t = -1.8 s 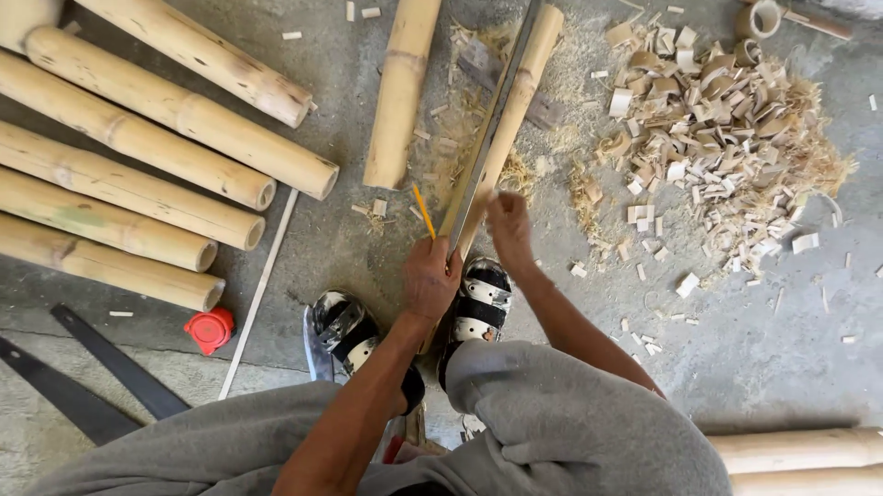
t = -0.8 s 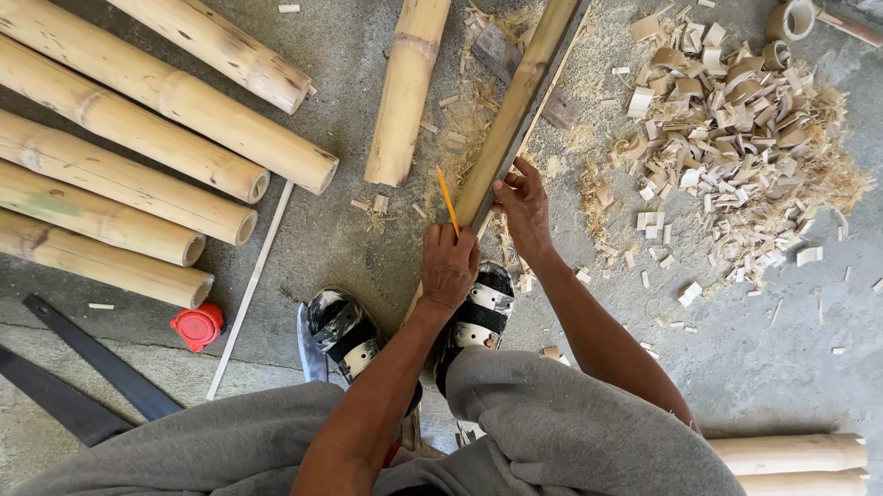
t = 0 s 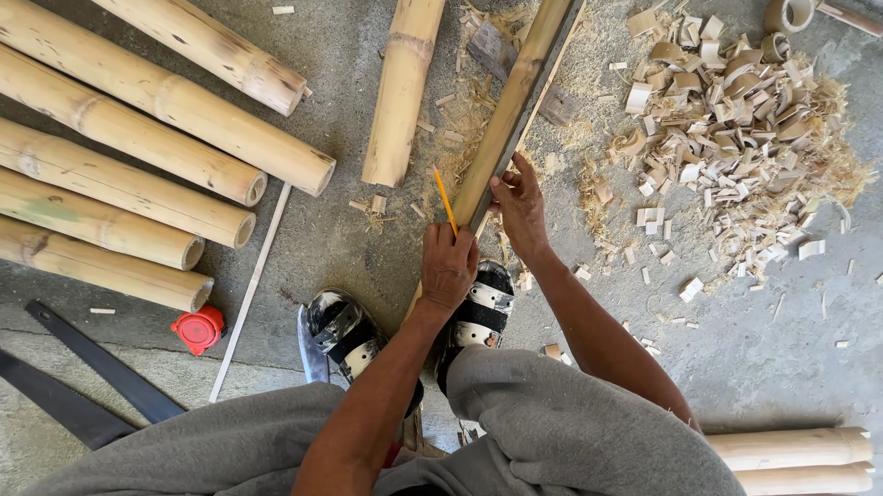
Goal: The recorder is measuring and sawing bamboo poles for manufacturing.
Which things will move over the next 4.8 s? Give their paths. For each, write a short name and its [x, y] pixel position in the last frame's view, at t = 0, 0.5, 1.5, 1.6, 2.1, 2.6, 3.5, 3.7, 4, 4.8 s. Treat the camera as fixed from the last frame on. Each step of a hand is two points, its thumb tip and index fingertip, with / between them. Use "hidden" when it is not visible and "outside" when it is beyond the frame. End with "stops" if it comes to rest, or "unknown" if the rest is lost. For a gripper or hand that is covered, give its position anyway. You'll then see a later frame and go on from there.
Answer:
pencil-marked bamboo pole: [497, 147] [498, 150] [490, 168] [491, 168] [494, 168] [488, 171] [500, 161] [496, 173] stops
long metal straightedge: [520, 124] [522, 128] [515, 148] [516, 148] [516, 152] [509, 158] [517, 154] stops
yellow pencil: [447, 203] [446, 206] [413, 274] [414, 273] [460, 220] [455, 244] [490, 185] [521, 118] [544, 66] [476, 221]
left hand: [474, 242]/[467, 233] [471, 244]/[464, 235] [446, 309]/[435, 307] [446, 309]/[435, 307] [453, 240]/[453, 220] [460, 250]/[456, 255] [481, 197]/[482, 194] [510, 136]/[512, 134] [534, 83]/[538, 76] [467, 230]/[469, 233]

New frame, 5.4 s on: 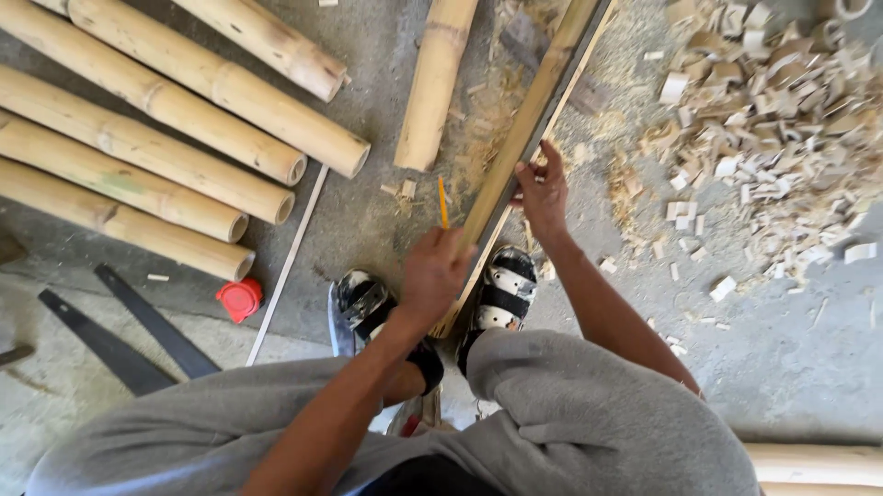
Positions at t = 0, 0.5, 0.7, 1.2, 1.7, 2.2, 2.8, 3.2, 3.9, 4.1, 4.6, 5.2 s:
pencil-marked bamboo pole: [516, 149] [537, 134] [545, 108] [538, 119] [538, 126] [538, 128] [537, 128] [538, 128] [535, 126] [537, 127] [529, 123] [523, 125]
long metal straightedge: [538, 132] [527, 103] [495, 103] [541, 112] [534, 112] [534, 113] [534, 113] [533, 113] [532, 113] [540, 113] [534, 114] [529, 118]
yellow pencil: [444, 207] [437, 193] [418, 203] [443, 205] [442, 202] [444, 203] [443, 203] [441, 205] [440, 204] [455, 206] [457, 217] [444, 246]
left hand: [472, 248]/[469, 231] [471, 229]/[462, 220] [452, 236]/[442, 228] [468, 239]/[458, 231] [467, 238]/[458, 235] [468, 239]/[460, 236] [468, 238]/[460, 237] [468, 241]/[459, 235] [466, 242]/[458, 236] [467, 239]/[460, 224] [451, 234]/[451, 230] [435, 259]/[439, 254]
right hand: [520, 166]/[546, 140] [488, 210]/[519, 196] [503, 160]/[542, 145] [520, 153]/[531, 146] [505, 159]/[529, 133] [510, 155]/[539, 128] stops

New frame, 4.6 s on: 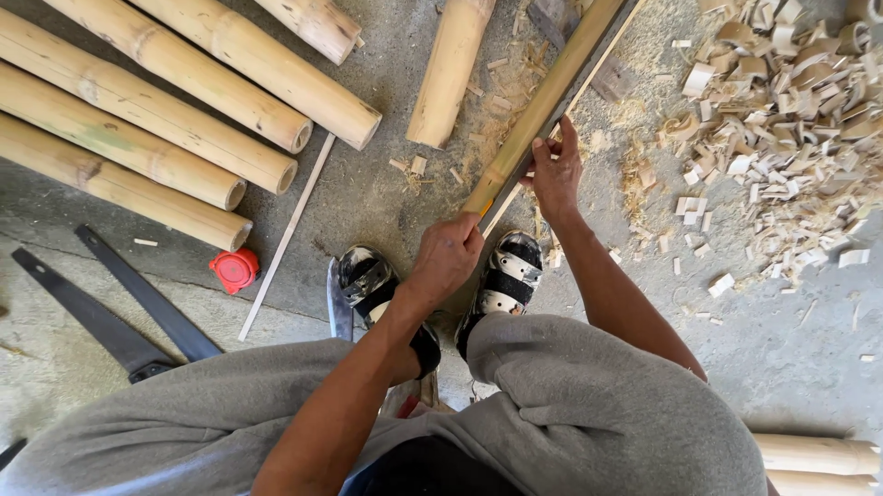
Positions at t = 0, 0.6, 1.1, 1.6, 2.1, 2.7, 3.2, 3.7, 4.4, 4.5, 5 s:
pencil-marked bamboo pole: [539, 117] [532, 118] [554, 97] [581, 67] [477, 48] [390, 27] [409, 47] stops
long metal straightedge: [559, 109] [554, 113] [558, 102] [429, 65] [335, 40] [221, 40] [238, 64] [238, 39] [230, 64] [250, 47] [275, 58]
yellow pencil: [481, 212] [465, 241] [445, 204] [392, 197] [329, 197] [261, 204] [254, 260] [268, 270] [241, 216] [242, 194] [200, 220]
dark-speckled bamboo pole: [306, 15] [306, 15] [306, 15] [306, 15] [306, 15] [306, 15] [306, 15] outside outside outside outside
left hand: [474, 229]/[473, 225] [456, 254]/[459, 249] [478, 247]/[464, 223] [421, 221]/[407, 211] [363, 212]/[344, 204] [298, 216]/[280, 215] [284, 263]/[270, 261] [288, 249]/[288, 249] [285, 221]/[276, 220] [289, 209]/[276, 207] [307, 185]/[295, 174]
right hand: [537, 144]/[564, 116] [534, 145]/[561, 118] [520, 154]/[550, 128] [495, 155]/[539, 144] [423, 167]/[448, 139] [377, 161]/[411, 122] [342, 73]/[345, 31] [289, 52]/outside [374, 91]/[397, 26] [447, 86]/outside [706, 134]/[784, 25]

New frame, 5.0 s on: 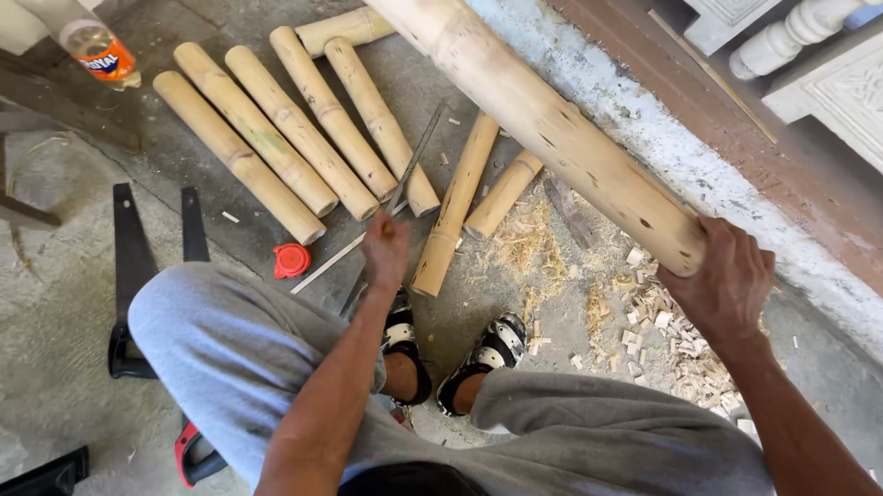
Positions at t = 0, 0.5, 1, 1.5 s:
long metal straightedge: [418, 154] [398, 188] [369, 238] [321, 321]
yellow pencil: [366, 206] [398, 184] [359, 186] [377, 201]
dark-speckled bamboo pole: [531, 117] [447, 135] [433, 138] [439, 127]
left hand: [397, 229]/[391, 220] [428, 178]/[427, 146] [404, 199]/[382, 143] [439, 208]/[401, 152]
right hand: [663, 266]/[699, 222] [649, 295]/[688, 252] [603, 335]/[625, 271] [589, 329]/[608, 273]

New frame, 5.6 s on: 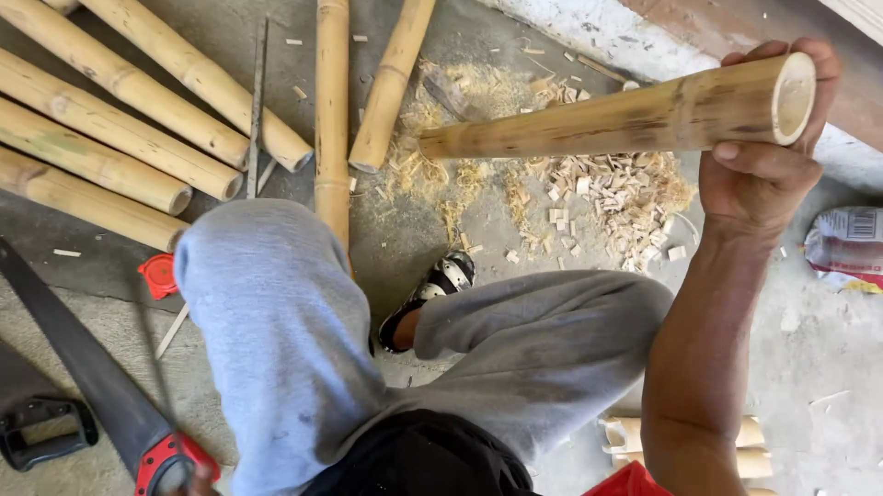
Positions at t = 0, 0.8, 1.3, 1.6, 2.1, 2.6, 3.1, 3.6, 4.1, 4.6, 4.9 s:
dark-speckled bamboo pole: [635, 120] [545, 208] [533, 213] [533, 215] [535, 209] [535, 216] [530, 215] [541, 215] [546, 212] [560, 225] [570, 217]
machete: hidden [675, 212] [630, 222] [633, 222] [606, 208] [571, 211] [576, 213] [503, 193] [654, 228] [511, 199] [527, 183]
right hand: [726, 157]/[802, 69] [617, 301]/[693, 247] [605, 318]/[678, 257] [603, 320]/[669, 271] [601, 310]/[678, 265] [605, 320]/[668, 268] [611, 317]/[673, 261] [618, 308]/[685, 274] [624, 298]/[688, 279] [650, 293]/[709, 272] [681, 285]/[731, 264]

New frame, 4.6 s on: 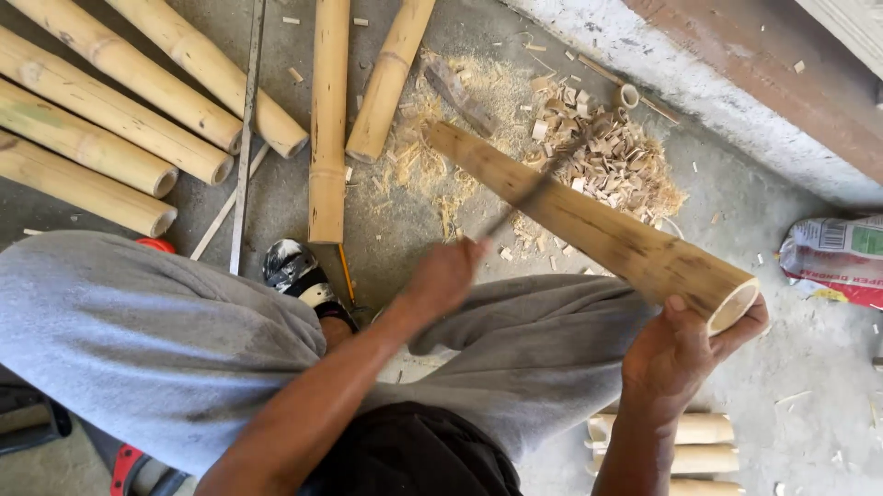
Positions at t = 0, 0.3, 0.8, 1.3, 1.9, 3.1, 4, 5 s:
dark-speckled bamboo pole: [586, 225] [595, 215] [604, 213] [617, 213] [623, 207] [634, 201] [630, 185] [628, 201]
machete: [531, 190] [550, 174] [615, 189] [662, 205] [663, 202] [514, 129] [683, 215] [540, 149]
left hand: [495, 249]/[483, 269] [493, 244]/[469, 258] [539, 246]/[509, 263] [553, 242]/[524, 263] [555, 237]/[528, 251] [492, 175]/[474, 207] [587, 236]/[555, 253] [498, 185]/[479, 207]
right hand: [678, 305]/[741, 287] [712, 298]/[763, 279] [706, 294]/[770, 279] [735, 292]/[785, 279] [747, 280]/[788, 266] [774, 270]/[788, 260] [772, 253]/[771, 235] [779, 271]/[779, 253]

